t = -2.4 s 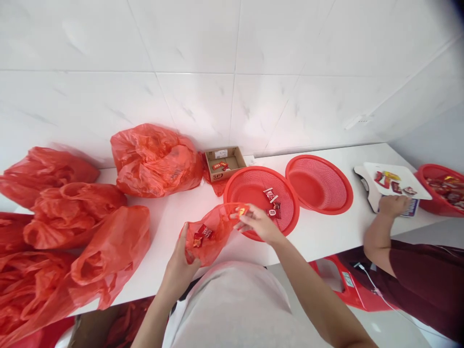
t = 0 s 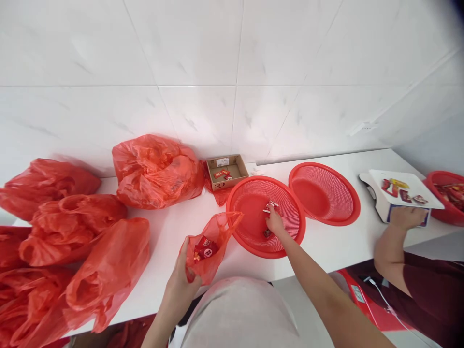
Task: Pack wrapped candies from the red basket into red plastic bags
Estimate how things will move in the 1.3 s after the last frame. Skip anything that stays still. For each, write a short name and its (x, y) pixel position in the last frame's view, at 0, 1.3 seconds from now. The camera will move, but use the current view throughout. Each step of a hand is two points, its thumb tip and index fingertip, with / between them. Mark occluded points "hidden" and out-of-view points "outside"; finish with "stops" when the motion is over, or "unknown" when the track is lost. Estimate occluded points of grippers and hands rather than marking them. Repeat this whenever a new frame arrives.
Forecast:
small red plastic bag: (208, 249) (210, 260)
red candy with white ends: (270, 207) (202, 256)
left hand: (198, 273)/(185, 241) (194, 255)/(201, 254)
right hand: (266, 217)/(267, 206) (209, 254)/(209, 249)

